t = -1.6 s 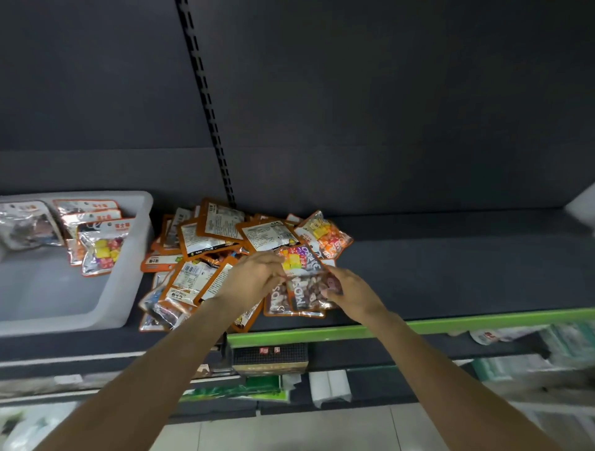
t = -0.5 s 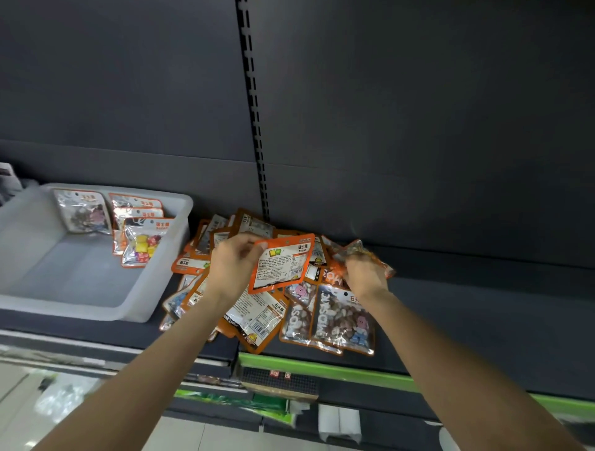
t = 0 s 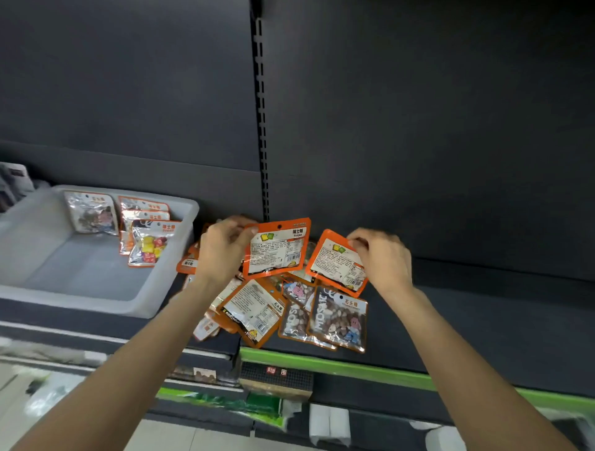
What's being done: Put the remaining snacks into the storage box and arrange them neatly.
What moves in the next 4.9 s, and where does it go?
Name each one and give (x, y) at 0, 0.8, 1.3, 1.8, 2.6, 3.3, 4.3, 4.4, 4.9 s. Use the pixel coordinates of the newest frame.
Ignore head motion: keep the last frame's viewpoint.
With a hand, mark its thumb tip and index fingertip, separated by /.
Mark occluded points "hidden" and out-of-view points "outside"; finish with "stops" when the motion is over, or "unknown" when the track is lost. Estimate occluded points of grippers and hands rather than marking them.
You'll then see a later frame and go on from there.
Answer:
orange packet of colourful candy: (277, 248) (105, 242) (133, 241) (142, 244) stops
orange packet of colourful candy: (338, 263) (117, 218) (131, 256) (128, 275) stops
brown packet of pebble candy: (296, 319) (296, 319) (296, 319) (296, 319) (296, 319) (312, 303) (208, 258) (162, 252) (59, 223)
brown packet of pebble candy: (339, 319) (339, 319) (339, 319) (339, 319) (334, 317) (370, 328) (281, 258) (236, 248) (103, 222)
left hand: (253, 226)/(257, 225) (80, 217)/(91, 215) (114, 240)/(125, 228) (114, 240)/(127, 224) (295, 313)/(301, 288) (308, 313)/(307, 286) (169, 231)/(173, 238) (111, 222)/(114, 232) (14, 200)/(28, 200)
right hand: (353, 238)/(347, 236) (127, 194)/(131, 193) (129, 231)/(133, 233) (160, 239)/(160, 230) (338, 317)/(354, 291) (388, 306)/(382, 308) (293, 242)/(285, 242) (247, 227)/(239, 226) (98, 205)/(95, 204)

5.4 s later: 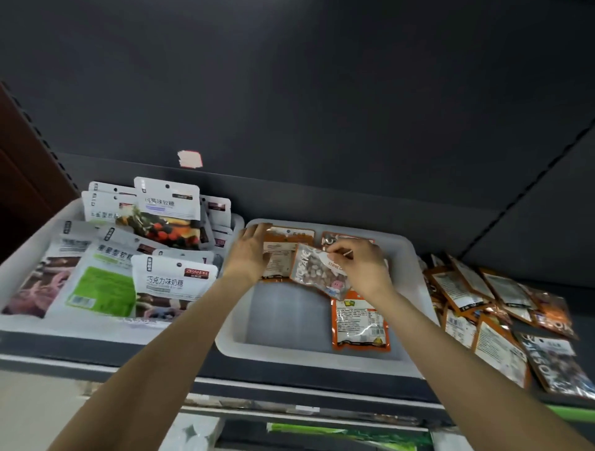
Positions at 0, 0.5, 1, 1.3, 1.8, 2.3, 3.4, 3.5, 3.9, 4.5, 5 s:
brown packet of pebble candy: (281, 258) (286, 244) stops
brown packet of pebble candy: (321, 271) (283, 269) (290, 266) stops
brown packet of pebble candy: (500, 352) (500, 352) (500, 352) (500, 352) (500, 352) (509, 354) (517, 305) (476, 295) (302, 274) (291, 277) (291, 277)
brown packet of pebble candy: (558, 366) (558, 366) (558, 366) (558, 366) (551, 363) (558, 365) (565, 290) (535, 284) (390, 263) (297, 291) (295, 307)
left hand: (268, 251)/(267, 225) (273, 278)/(258, 233) (386, 275)/(384, 254) (525, 326)/(522, 304) (516, 376)/(493, 325) (517, 370)/(495, 321) (514, 275)/(514, 276) (472, 263)/(468, 260) (285, 257)/(293, 249) (263, 284)/(247, 234) (284, 279)/(273, 246)
right hand: (331, 252)/(326, 251) (293, 254)/(287, 238) (441, 290)/(433, 273) (558, 350)/(547, 333) (578, 384)/(565, 340) (585, 352)/(577, 341) outside/(587, 278) (568, 273)/(555, 268) (415, 253)/(410, 249) (312, 275)/(304, 265) (324, 286)/(322, 258)

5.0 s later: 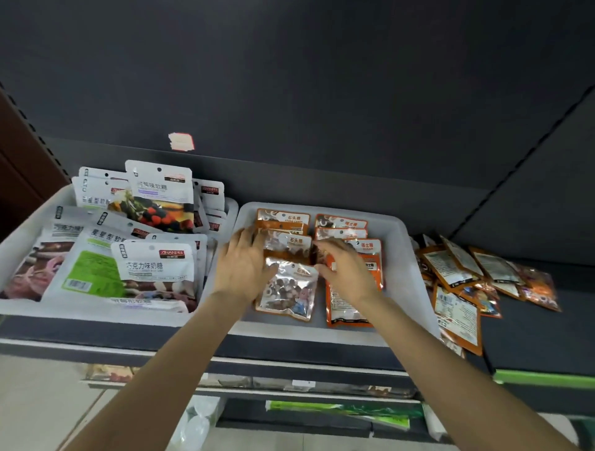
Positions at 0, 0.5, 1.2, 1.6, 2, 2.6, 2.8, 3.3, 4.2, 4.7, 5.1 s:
brown packet of pebble candy: (448, 268) (448, 268) (453, 297) (455, 302) (454, 265) (445, 247) (388, 243) (286, 301) (316, 302) stops
brown packet of pebble candy: (462, 256) (462, 256) (484, 290) (478, 293) (472, 288) (486, 259) (453, 245) (336, 271) (295, 301) stops
brown packet of pebble candy: (496, 266) (496, 266) (496, 266) (496, 266) (496, 266) (496, 266) (496, 266) (496, 266) (496, 266) (496, 266) (507, 275)
left hand: (277, 259)/(265, 227) (444, 264)/(444, 243) (454, 296)/(439, 253) (450, 291)/(442, 281) (456, 248)/(453, 245) (441, 235)/(443, 233) (376, 230)/(379, 228) (266, 277)/(273, 274) (308, 266)/(300, 242) (493, 282)/(486, 264) (493, 294)/(477, 265)
right hand: (317, 265)/(314, 238) (484, 281)/(479, 264) (499, 307)/(488, 282) (482, 298)/(472, 261) (468, 300)/(461, 263) (511, 242)/(508, 242) (482, 223)/(474, 225) (361, 252)/(352, 249) (382, 281)/(378, 260) (536, 295)/(534, 277) (528, 290)/(530, 266)

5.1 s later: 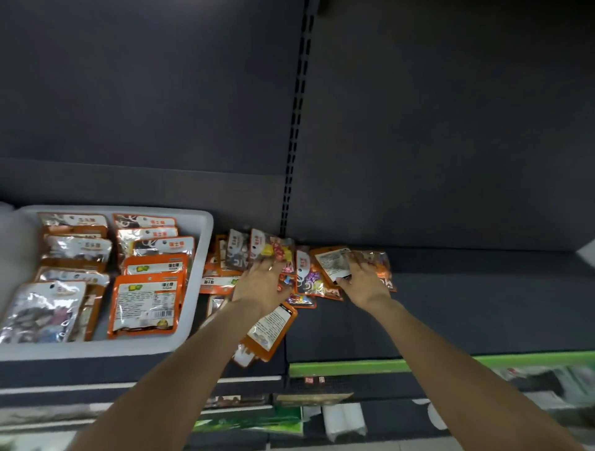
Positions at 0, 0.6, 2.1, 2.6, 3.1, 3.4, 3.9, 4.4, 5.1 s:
brown packet of pebble candy: hidden (340, 262) (303, 233) (21, 271) (7, 315) (55, 306) (55, 306) (55, 306) hidden
brown packet of pebble candy: (334, 263) (349, 299) (342, 258) (140, 254) (33, 291) outside (10, 312) stops
orange packet of colourful candy: (314, 277) (314, 277) (314, 277) (314, 277) (314, 277) (314, 277) (314, 277) (314, 277) (328, 278)
left hand: (291, 284)/(285, 255) (307, 283)/(295, 241) (295, 218)/(299, 215) (18, 243)/(32, 235) outside/(24, 264) outside outside (258, 254)/(263, 241) (322, 288)/(310, 253)
right hand: (339, 277)/(348, 252) (345, 304)/(343, 260) (349, 236)/(348, 235) (128, 225)/(133, 224) (11, 261)/(17, 258) outside (42, 272)/(51, 249) (319, 270)/(325, 258) (376, 292)/(378, 274)

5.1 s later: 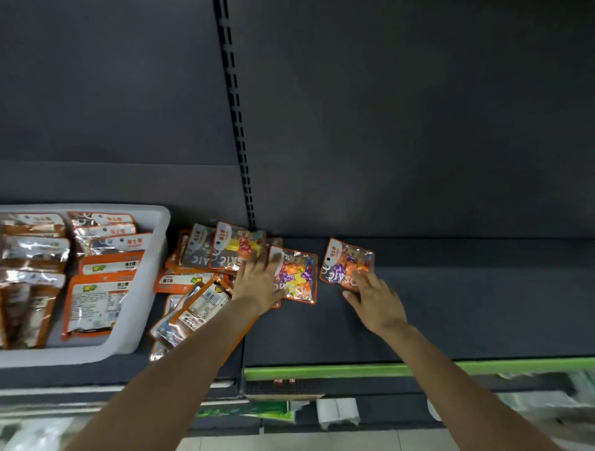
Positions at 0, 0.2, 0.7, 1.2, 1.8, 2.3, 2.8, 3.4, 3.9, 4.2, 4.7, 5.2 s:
orange packet of colourful candy: (295, 274) (297, 275) (306, 263) (252, 239) (21, 291) (27, 320) (28, 323) (28, 323) hidden hidden hidden hidden
orange packet of colourful candy: (347, 263) (345, 265) (348, 295) (308, 262) (119, 250) (79, 308) (91, 311) (82, 308) stops
orange packet of pink and yellow candy: (236, 246) (236, 246) (236, 246) (236, 246) (236, 246) (236, 246) (236, 246) (236, 246) (236, 246) (245, 251) (253, 270) (264, 246)
brown packet of pebble candy: (198, 246) (198, 246) (198, 246) (198, 246) (198, 246) (198, 246) (198, 246) (198, 246) (198, 246) (198, 246) (198, 246) (214, 246)
left hand: (287, 285)/(277, 247) (292, 281)/(279, 246) (294, 266)/(283, 245) (225, 232)/(237, 221) (10, 261)/(20, 256) (41, 270)/(66, 268) (64, 309)/(80, 277) (139, 284)/(140, 241) (150, 277)/(144, 241) (152, 276)/(145, 242) (167, 278)/(160, 239) (205, 256)/(198, 236)
right hand: (346, 289)/(353, 268) (348, 271)/(353, 252) (349, 276)/(357, 264) (311, 240)/(307, 238) (135, 223)/(124, 221) (81, 279)/(78, 270) (98, 310)/(94, 268) (198, 283)/(208, 257) (207, 274)/(219, 257) (228, 266)/(227, 232) (233, 244)/(237, 236) (275, 221)/(275, 226)

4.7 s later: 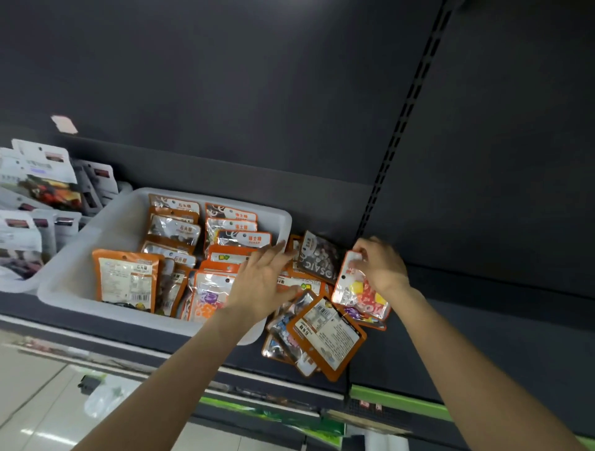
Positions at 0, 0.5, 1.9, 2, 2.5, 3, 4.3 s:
orange packet of pink and yellow candy: (362, 287) (384, 267) (196, 297) (195, 300) (205, 308) stops
brown packet of pebble candy: (318, 256) (323, 257) (115, 281) (114, 281) (111, 282) stops
left hand: (298, 281)/(294, 243) (318, 265)/(311, 245) (91, 259)/(96, 258) (84, 257)/(95, 252) (135, 269)/(146, 250) (326, 276)/(333, 261) (310, 236)/(311, 236)
right hand: (350, 260)/(354, 252) (403, 246)/(402, 250) (214, 278)/(209, 268) (216, 286)/(211, 272) (226, 287)/(230, 272) (368, 290)/(370, 275) (378, 280)/(375, 275)

